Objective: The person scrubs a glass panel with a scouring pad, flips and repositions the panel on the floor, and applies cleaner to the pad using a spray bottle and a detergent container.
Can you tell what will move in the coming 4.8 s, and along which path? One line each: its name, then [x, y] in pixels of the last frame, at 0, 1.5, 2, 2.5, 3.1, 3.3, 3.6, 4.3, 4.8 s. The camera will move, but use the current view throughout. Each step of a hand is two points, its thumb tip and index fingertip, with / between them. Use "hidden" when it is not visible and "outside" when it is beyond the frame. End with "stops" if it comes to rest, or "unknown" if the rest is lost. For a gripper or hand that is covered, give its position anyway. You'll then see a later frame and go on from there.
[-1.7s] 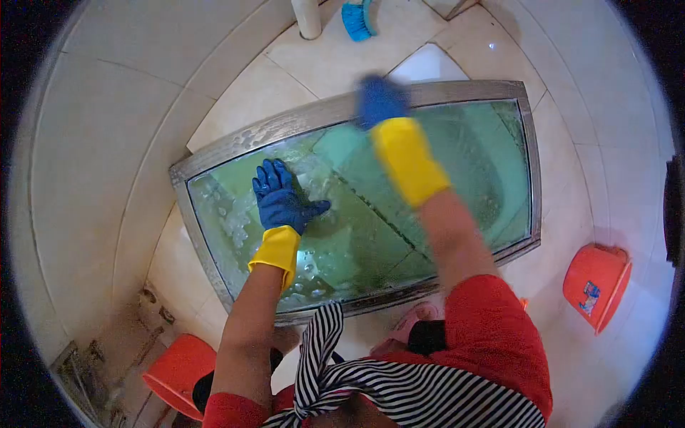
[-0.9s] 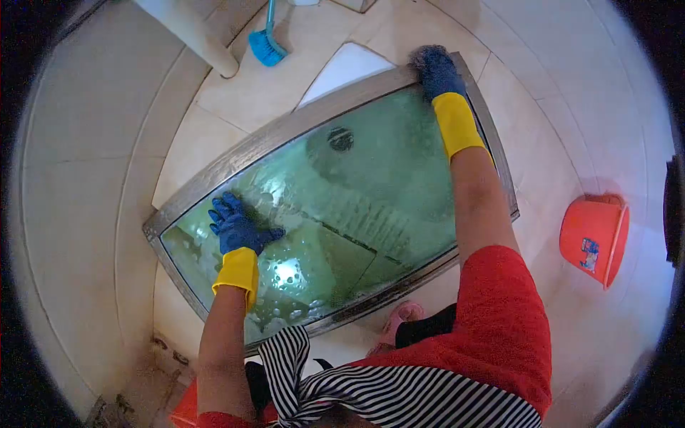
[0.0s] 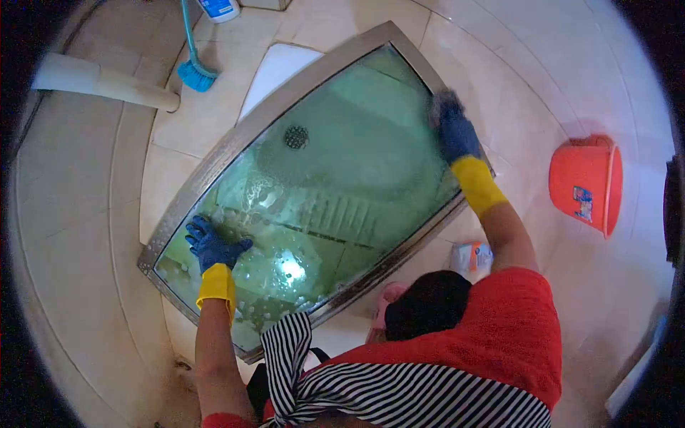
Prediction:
steel wool scouring pad: [443, 109] [275, 299] [300, 263] [318, 227] [326, 239] [384, 209] [393, 157] [447, 187] [304, 282]
left hand: [247, 245]/[195, 217] [220, 325]/[217, 317] [236, 324]/[224, 313] [245, 332]/[233, 321] [231, 326]/[212, 325] [245, 298]/[212, 289] [281, 239]/[239, 208] [264, 259]/[242, 203] [265, 248]/[241, 212]
right hand: [447, 110]/[449, 104] [282, 299]/[276, 289] [296, 280]/[297, 263] [319, 245]/[312, 231] [339, 252]/[332, 237] [378, 228]/[376, 209] [378, 175]/[381, 155] [438, 189]/[446, 170] [302, 287]/[309, 269]

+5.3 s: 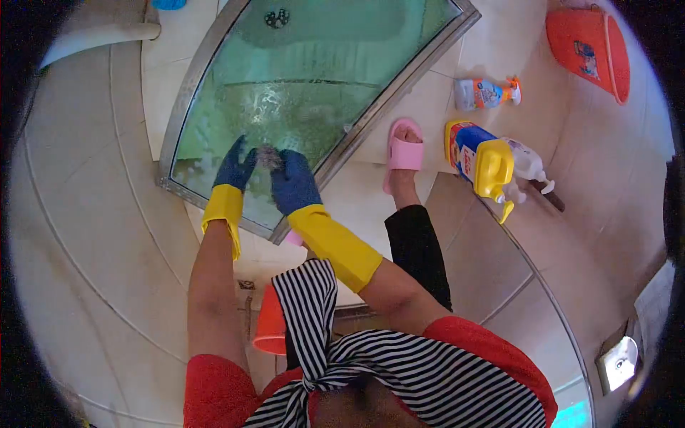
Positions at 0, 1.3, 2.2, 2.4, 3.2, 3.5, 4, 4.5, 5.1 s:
metal-framed green glass panel: [298, 86] [298, 86] [298, 86] [298, 86] [298, 86] [298, 86] [315, 78] [318, 64] [316, 54]
steel wool scouring pad: [270, 159] [391, 82] outside outside [354, 38] [297, 25] [300, 83] [198, 192] [175, 187]
left hand: [261, 151]/[246, 137] [310, 90]/[267, 53] unknown
right hand: [278, 166]/[279, 157] [399, 79]/[392, 68] outside outside [358, 46]/[353, 25] [295, 49]/[287, 24] [298, 97]/[289, 78] [209, 191]/[190, 182] [183, 186]/[171, 178]

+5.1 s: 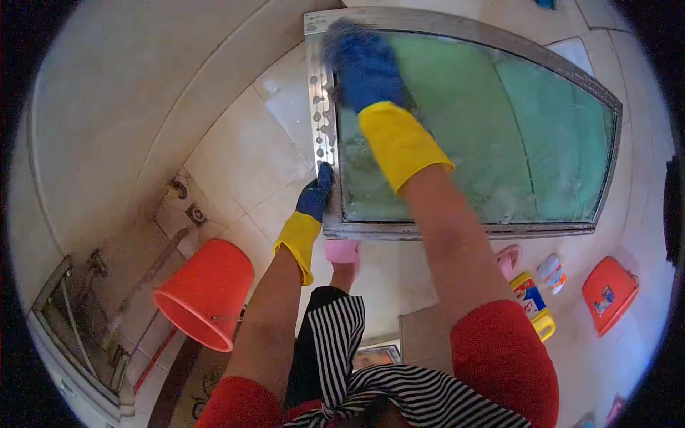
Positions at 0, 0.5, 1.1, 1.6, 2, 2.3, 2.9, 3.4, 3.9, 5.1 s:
metal-framed green glass panel: [482, 128] [481, 129] [455, 139] [445, 136] [455, 139] [467, 144] [473, 155] [502, 173] [516, 174] [487, 170]
steel wool scouring pad: [345, 48] [505, 91] [542, 180] [543, 188] [525, 192] [563, 263] [571, 262] [620, 257] [649, 226] [597, 258]
left hand: [326, 165]/[333, 184] [330, 172]/[339, 187] [317, 177]/[334, 187] [314, 183]/[330, 188] [323, 190]/[339, 202] [338, 198]/[350, 209] [378, 225]/[376, 228] [374, 237]/[378, 253] [407, 219]/[406, 251] [354, 184]/[370, 224]
right hand: [355, 62]/[361, 38] [477, 93]/[495, 71] [524, 178]/[544, 169] [534, 197]/[543, 183] [526, 216]/[535, 194] [572, 260]/[568, 252] [582, 257]/[580, 254] [626, 248]/[626, 248] [653, 216]/[652, 218] [607, 247]/[603, 248]

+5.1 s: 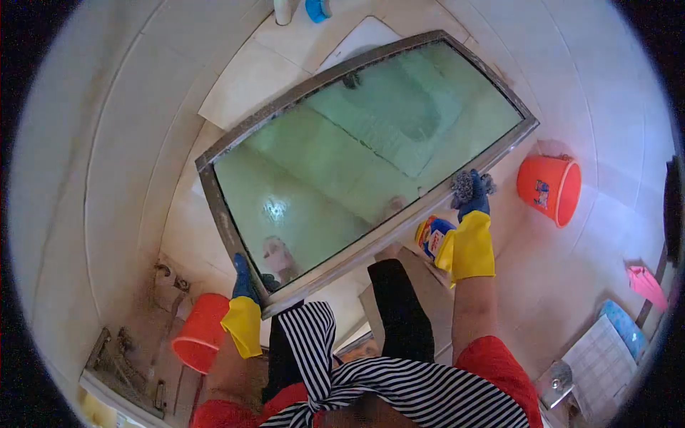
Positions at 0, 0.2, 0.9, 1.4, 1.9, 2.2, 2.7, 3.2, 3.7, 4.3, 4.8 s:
metal-framed green glass panel: [359, 160] [351, 157] [336, 155] [327, 157] [328, 161] [330, 155] [342, 144] stops
steel wool scouring pad: [468, 186] [457, 193] [447, 161] [375, 145] [353, 181] [390, 171] [366, 210] [365, 209] [461, 163] [479, 138] [332, 100]
left hand: [237, 256]/[260, 266] [236, 254]/[258, 264] [235, 238]/[256, 251] [235, 234]/[256, 243] [234, 233]/[253, 242] [232, 233]/[253, 236] [239, 232]/[243, 228] [334, 182]/[323, 156] [344, 158]/[336, 118] [344, 158]/[336, 116] [349, 141]/[333, 114]
right hand: [475, 173]/[472, 175] [464, 184]/[461, 182] [433, 164]/[443, 151] [367, 147]/[377, 139] [348, 184]/[350, 173] [388, 165]/[392, 157] [367, 204]/[370, 197] [372, 207]/[378, 200] [452, 158]/[458, 157] [472, 135]/[478, 131] [347, 93]/[346, 84]

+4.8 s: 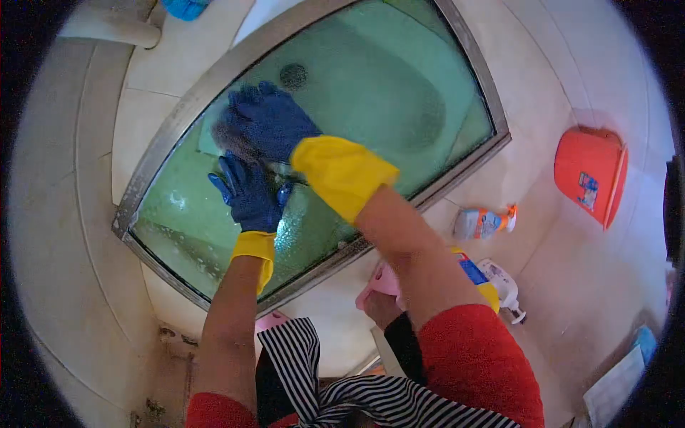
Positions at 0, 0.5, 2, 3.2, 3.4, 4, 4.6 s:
metal-framed green glass panel: [312, 150] [312, 150] [312, 150] [301, 145] [303, 137] [295, 146] [309, 152]
steel wool scouring pad: [236, 131] [309, 12] [293, 9] [236, 170] [218, 141] [166, 136] [259, 238]
left hand: [286, 181]/[249, 149] [288, 181]/[248, 148] [293, 182]/[253, 146] [188, 289]/[210, 283] [193, 289]/[216, 285] [191, 295]/[209, 290] [201, 293]/[219, 291]
right hand: [259, 111]/[254, 96] [300, 17]/[307, 5] [286, 25]/outside [241, 192]/[220, 164] [208, 152]/[206, 114] [177, 159]/[151, 132] [262, 245]/[260, 228]

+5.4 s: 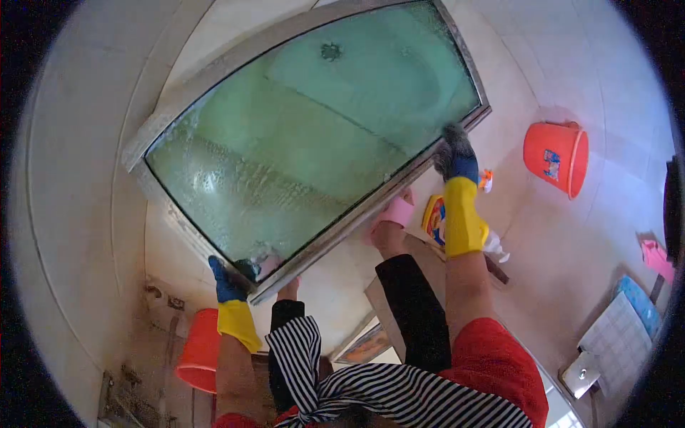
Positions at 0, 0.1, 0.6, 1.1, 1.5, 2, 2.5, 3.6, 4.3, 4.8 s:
metal-framed green glass panel: [310, 134] [311, 132] [325, 132] [345, 142] [336, 169] [347, 175] [324, 172] [287, 99] [363, 66] [334, 22]
steel wool scouring pad: [452, 148] [461, 167] [444, 162] [483, 139] [498, 103] [497, 66] [480, 22] [429, 67] [376, 101] [349, 69]
left hand: [213, 259]/[237, 255] [211, 263]/[238, 260] [210, 273]/[248, 273] [214, 288]/[244, 271] [214, 301]/[243, 283] [226, 296]/[250, 276] [207, 305]/[224, 286] [206, 263]/[171, 262] [294, 152]/[233, 136] [292, 47]/[259, 8]
right hand: [433, 145]/[439, 137] [446, 156]/[448, 157] [459, 150]/[445, 145] [483, 124]/[474, 120] [496, 81]/[481, 88] [495, 52]/[491, 65] [470, 7]/[490, 10] [434, 53]/[422, 46] [358, 99]/[364, 93] [353, 56]/[347, 57]

